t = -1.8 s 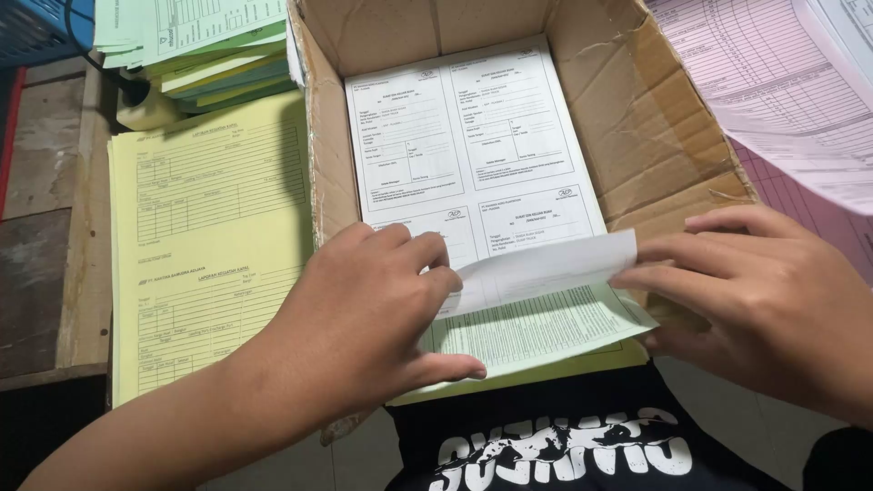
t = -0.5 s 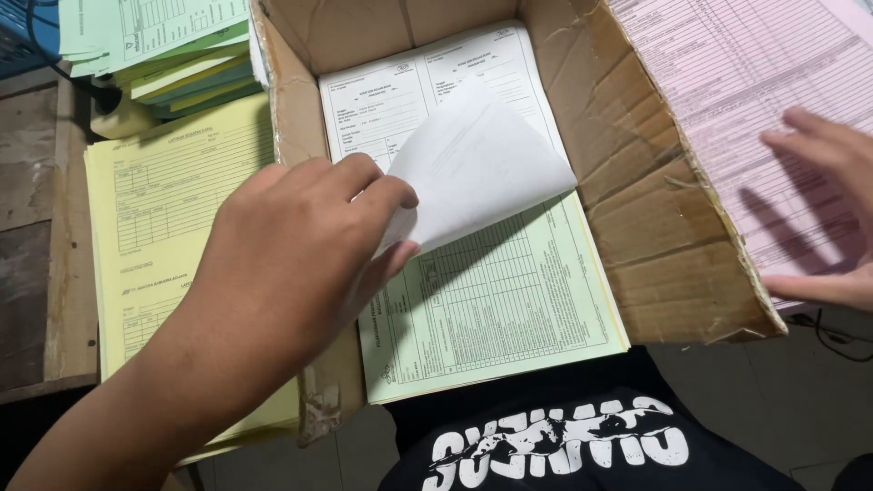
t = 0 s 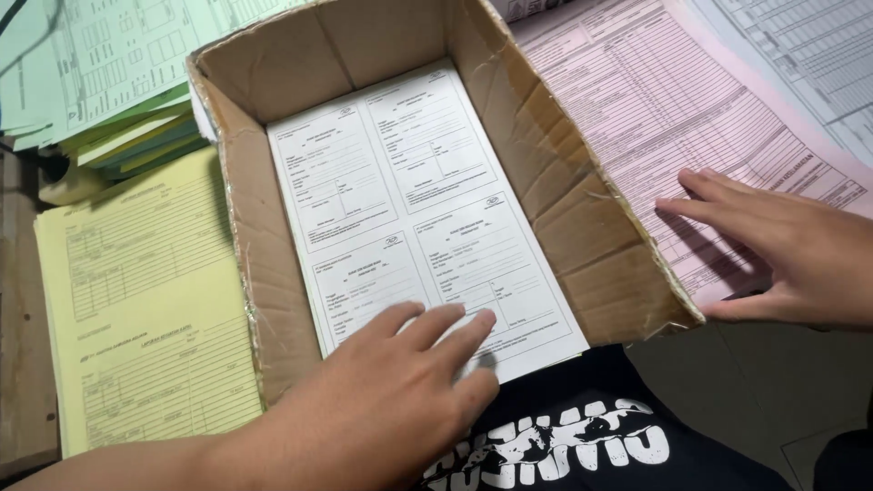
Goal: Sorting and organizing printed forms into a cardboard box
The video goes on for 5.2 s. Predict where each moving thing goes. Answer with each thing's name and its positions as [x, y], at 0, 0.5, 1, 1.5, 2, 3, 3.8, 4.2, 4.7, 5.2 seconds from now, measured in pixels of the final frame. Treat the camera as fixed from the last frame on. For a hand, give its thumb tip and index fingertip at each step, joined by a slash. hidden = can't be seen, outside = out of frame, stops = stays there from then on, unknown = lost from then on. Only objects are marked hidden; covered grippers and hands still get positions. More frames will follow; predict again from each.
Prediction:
white form with four printed panels: [413, 225] [421, 166] [421, 166] [421, 166] [421, 166] [421, 166] hidden hidden hidden hidden
pale pink checklist form: [668, 136] [690, 144] [601, 142] [465, 140] [365, 143] [380, 222] [392, 232] [395, 228] [395, 230] [406, 239]
left hand: [449, 403]/[474, 380] [514, 281]/[524, 253] [541, 267]/[593, 155] [399, 221]/[407, 206] [314, 312]/[248, 225] [345, 387]/[335, 413] [375, 385]/[373, 396] [379, 389]/[380, 386] [380, 396]/[390, 376] [377, 352]/[376, 387]
right hand: [711, 320]/[665, 200] [764, 296]/[693, 240] unknown

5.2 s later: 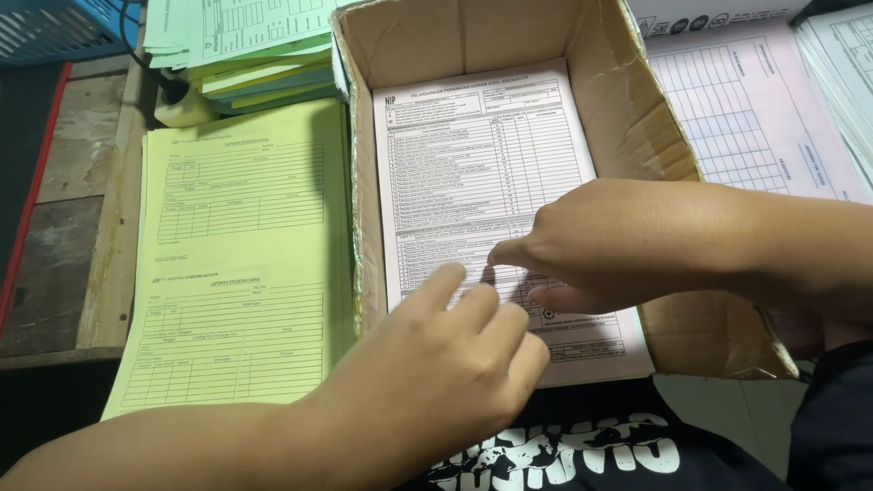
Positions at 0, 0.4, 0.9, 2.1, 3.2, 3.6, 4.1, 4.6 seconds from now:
yellow form with two tables: [239, 259] [239, 259] [243, 271] [399, 293] [351, 305] [406, 299] [404, 309] [500, 263]
left hand: [490, 333]/[485, 366] [285, 361]/[262, 342] [260, 429]/[283, 377] [522, 450]/[540, 401] [484, 417]/[502, 385] [572, 431]/[576, 404] outside/[506, 471] [537, 445]/[529, 465]
right hand: [538, 303]/[516, 272] [528, 308]/[487, 270] [520, 304]/[487, 260] [546, 234]/[468, 158] [510, 238]/[461, 212] [507, 290]/[448, 278] [557, 283]/[492, 280] [700, 223]/[619, 202]

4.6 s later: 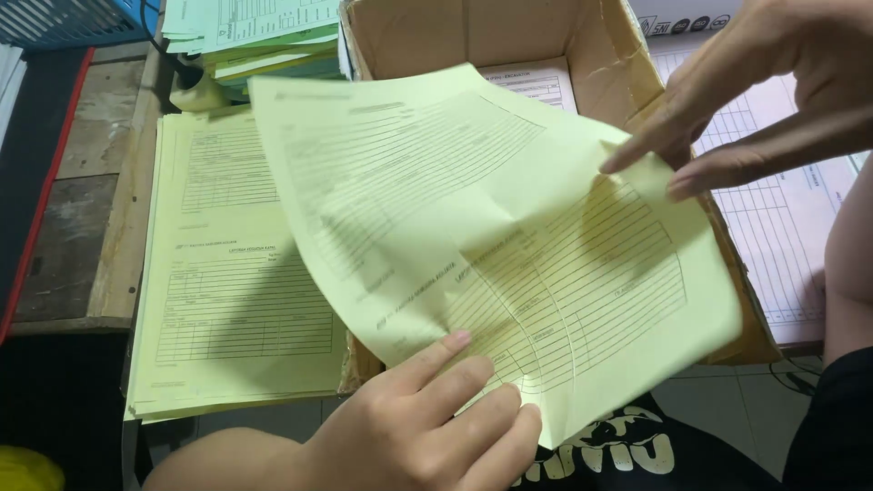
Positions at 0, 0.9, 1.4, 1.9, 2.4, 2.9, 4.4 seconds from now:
yellow form with two tables: [491, 239] [511, 219] [492, 217] stops
left hand: [510, 399]/[503, 420] [449, 349]/[469, 357] [434, 356]/[468, 330] [470, 396]/[468, 321] [481, 382]/[467, 326] [486, 375]/[468, 325] [474, 365]/[474, 319]
right hand: [680, 197]/[603, 176] [568, 131]/[568, 136] [516, 159]/[523, 142] [511, 159]/[507, 137] [503, 160]/[507, 130] [530, 122]/[524, 89] [535, 139]/[534, 94]

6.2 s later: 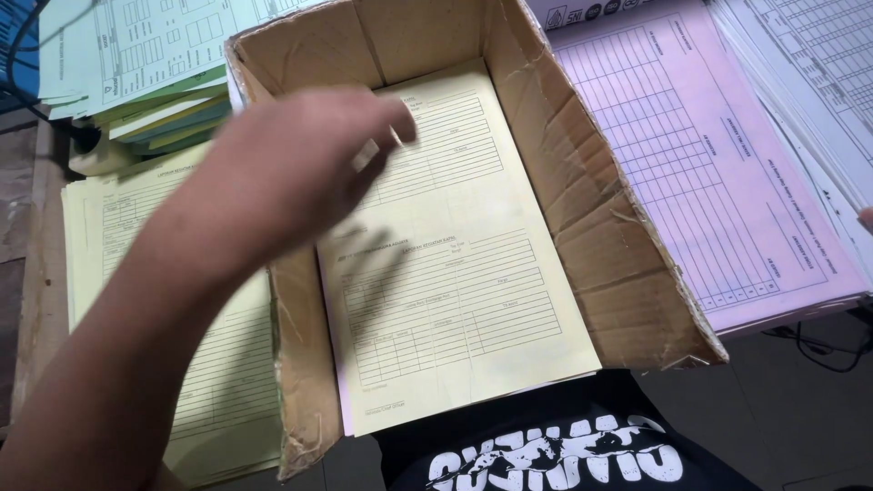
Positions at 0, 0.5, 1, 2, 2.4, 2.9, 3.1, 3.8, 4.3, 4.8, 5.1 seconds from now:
mint green form with small boxes: [157, 41] [157, 41] [173, 22] [465, 112] [455, 257] [441, 242] [439, 241] [458, 217] stops
white form with dense grid: [818, 68] [818, 68] [818, 68] [818, 68] [818, 68] [818, 68] [818, 68] [818, 68] outside outside outside
left hand: [385, 163]/[406, 152] [219, 79]/[217, 52] [175, 31]/[168, 30] [280, 166]/[298, 160] outside/[431, 300] [453, 408]/[464, 378] [442, 398]/[438, 396] [523, 345]/[550, 299] [592, 381]/[588, 299] [592, 369]/[583, 304] [555, 380]/[571, 305]

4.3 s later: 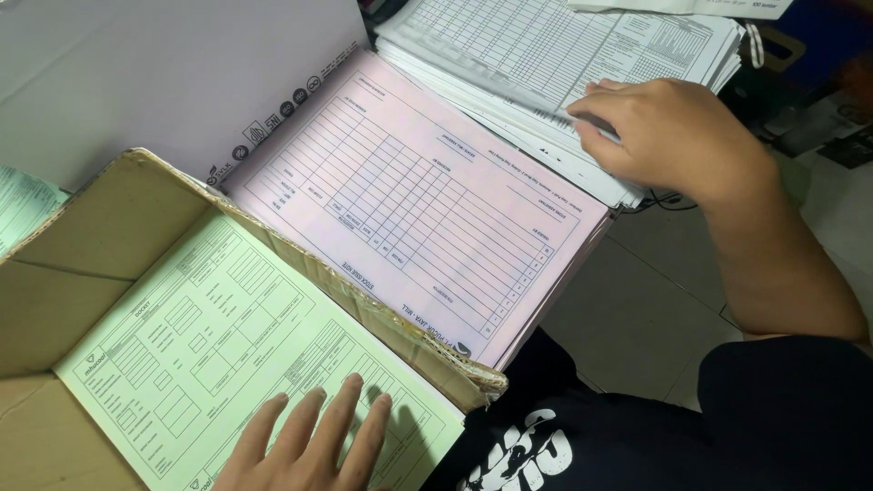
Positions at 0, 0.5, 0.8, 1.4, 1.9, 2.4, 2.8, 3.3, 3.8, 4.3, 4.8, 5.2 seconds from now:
white form with dense grid: [559, 48] [562, 48] [555, 55] [484, 112] [174, 353] [187, 414] [220, 453] [239, 404] [227, 406] [235, 399] [228, 405] [222, 411]
left hand: [411, 483]/[378, 399] [405, 471]/[375, 408] [397, 489]/[374, 408] outside outside outside outside outside outside outside outside outside
right hand: [592, 126]/[586, 119] [585, 109]/[610, 109] [576, 114]/[601, 114] [476, 137]/[474, 148] outside outside/[190, 490] [344, 455]/[283, 462] [412, 440]/[344, 421] [452, 429]/[315, 427] [455, 427]/[327, 424] [447, 428]/[331, 427] [446, 435]/[312, 420]

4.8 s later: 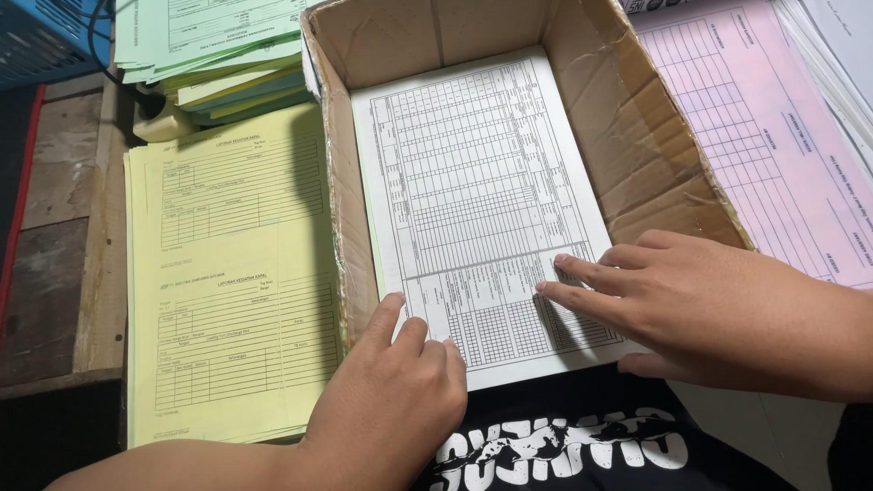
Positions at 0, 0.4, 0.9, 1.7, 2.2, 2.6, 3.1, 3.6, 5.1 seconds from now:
white form with dense grid: [477, 215] [473, 217] [416, 284] [416, 284] [416, 284] [416, 284] [416, 284] [416, 284] hidden
pink form with blue table: [757, 143] [757, 143] [757, 143] [757, 143] [664, 162] [710, 216] [711, 227] [718, 202] [425, 208]
left hand: [423, 366]/[424, 382] [426, 361]/[425, 363] [470, 393]/[466, 394] [467, 348]/[478, 350] [586, 306]/[634, 234] [664, 183]/[673, 157] [644, 184]/[642, 189] [679, 182]/[669, 163] [412, 378]/[408, 359]
right hand: [625, 368]/[543, 291] [619, 373]/[535, 274] [725, 251]/[723, 218] [680, 353]/[632, 252] [749, 229]/[752, 248] [772, 219]/[763, 212] [830, 257]/[780, 263] [763, 237]/[774, 234] [547, 371]/[472, 300]

